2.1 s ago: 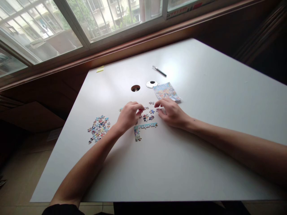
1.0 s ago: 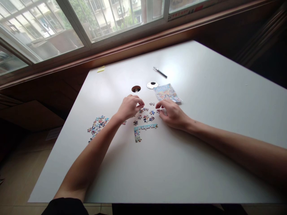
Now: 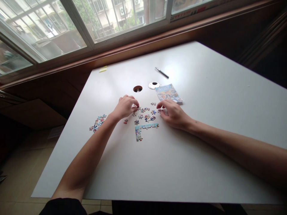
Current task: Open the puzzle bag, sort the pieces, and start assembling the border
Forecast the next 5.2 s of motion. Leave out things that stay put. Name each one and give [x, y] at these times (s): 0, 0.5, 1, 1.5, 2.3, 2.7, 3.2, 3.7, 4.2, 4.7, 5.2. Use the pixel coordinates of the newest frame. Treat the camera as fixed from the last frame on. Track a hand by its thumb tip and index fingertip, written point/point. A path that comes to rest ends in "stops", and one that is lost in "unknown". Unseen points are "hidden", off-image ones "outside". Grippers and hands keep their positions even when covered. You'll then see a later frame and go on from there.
black, white and green puzzle piece: [138, 109] [142, 108] [132, 139] [137, 144] [141, 143] stops
left hand: [136, 108]/[139, 108] [141, 109]/[143, 109] [131, 136]/[136, 138] [135, 146]/[138, 145] [137, 146]/[139, 144] [136, 145]/[139, 143] [137, 145]/[141, 145] [137, 146]/[141, 145] [136, 140]/[138, 135] [138, 143]/[140, 134] [137, 144]/[139, 134]
right hand: [163, 112]/[159, 110] [163, 111]/[159, 110] [163, 112]/[158, 111] [163, 113]/[158, 111] [163, 112]/[158, 111] [163, 112]/[158, 111] [163, 112]/[158, 111] [163, 112]/[158, 111] [156, 125]/[151, 125] [154, 133]/[147, 133] [154, 133]/[146, 133]

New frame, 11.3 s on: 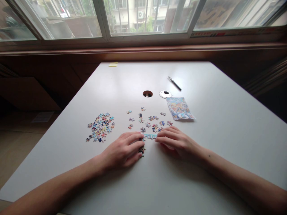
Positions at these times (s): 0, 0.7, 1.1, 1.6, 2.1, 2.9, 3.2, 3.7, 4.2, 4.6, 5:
left hand: [139, 154]/[146, 146] [139, 153]/[146, 146] [139, 153]/[146, 146] [139, 153]/[146, 146] [139, 153]/[146, 146] [130, 135]/[133, 126] [128, 130]/[131, 123] [128, 115]/[132, 110] [128, 112]/[131, 112] [126, 111]/[128, 110] [128, 110]/[133, 108]
right hand: [163, 144]/[156, 142] [163, 144]/[156, 143] [163, 144]/[156, 142] [164, 144]/[158, 142] [165, 141]/[163, 140] [168, 133]/[167, 134] [168, 132]/[169, 133] [169, 131]/[169, 133] stops

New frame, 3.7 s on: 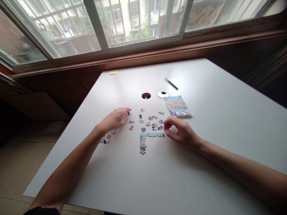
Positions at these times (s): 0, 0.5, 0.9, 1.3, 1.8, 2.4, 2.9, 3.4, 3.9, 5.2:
light teal puzzle piece: [130, 113] [129, 113] [128, 112] [129, 111] [128, 113] [128, 112] [128, 112] [128, 113] [129, 113] [134, 119]
left hand: [129, 117]/[133, 112] [129, 114]/[132, 114] [127, 113]/[129, 112] [129, 113]/[133, 110] [130, 116]/[128, 114] [128, 114]/[131, 112] [128, 114]/[130, 114] [128, 115]/[130, 115] [129, 115]/[131, 114] [136, 120]/[136, 120]

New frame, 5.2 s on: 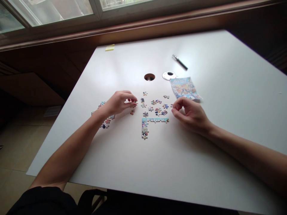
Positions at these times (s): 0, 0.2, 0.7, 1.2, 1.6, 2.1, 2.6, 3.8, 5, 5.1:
light teal puzzle piece: [135, 103] [138, 112] stops
purple and blue puzzle piece: [133, 106] [133, 106] [133, 106] [133, 106] [133, 105] [137, 115] [147, 140] hidden [136, 102] [136, 102]
left hand: [137, 104]/[137, 103] [140, 115]/[140, 113] [130, 102]/[131, 104] [129, 103]/[131, 104] [131, 106]/[133, 106] [136, 117]/[137, 117] [144, 140]/[144, 138] [142, 130]/[142, 134] [128, 101]/[131, 103] [128, 102]/[130, 103]
right hand: [172, 110]/[177, 111] [173, 110]/[177, 111] [173, 110]/[177, 111] [176, 106]/[182, 119] [183, 105]/[184, 117] [180, 108]/[184, 117] [177, 109]/[180, 117] [187, 98]/[185, 100] [174, 109]/[168, 111] [173, 111]/[166, 113]

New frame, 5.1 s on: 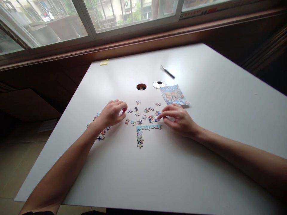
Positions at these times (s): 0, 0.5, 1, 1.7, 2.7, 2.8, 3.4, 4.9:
L-shaped assembled puzzle border: [143, 128] [143, 128] [143, 128] [143, 128] [143, 128] [143, 128] [143, 128] [144, 121]
black, white and green puzzle piece: [140, 145] [140, 145] [140, 145] [140, 145] [140, 145] [140, 145] [140, 145] [144, 137]
dark reddish puzzle piece: [151, 121] [151, 121] [151, 121] [151, 119] [145, 147] [145, 146] [145, 147] [147, 140]
left hand: [123, 112]/[125, 113] [120, 114]/[121, 114] [127, 113]/[130, 115] [152, 114]/[153, 119] [144, 154]/[143, 147] [143, 153]/[142, 146] [140, 149]/[142, 142] [136, 146]/[143, 140]
right hand: [164, 118]/[159, 121] [163, 118]/[160, 122] [162, 119]/[152, 116] [167, 116]/[166, 116] [153, 146]/[152, 145] [152, 146]/[152, 148] [150, 146]/[150, 148] [149, 138]/[151, 140]

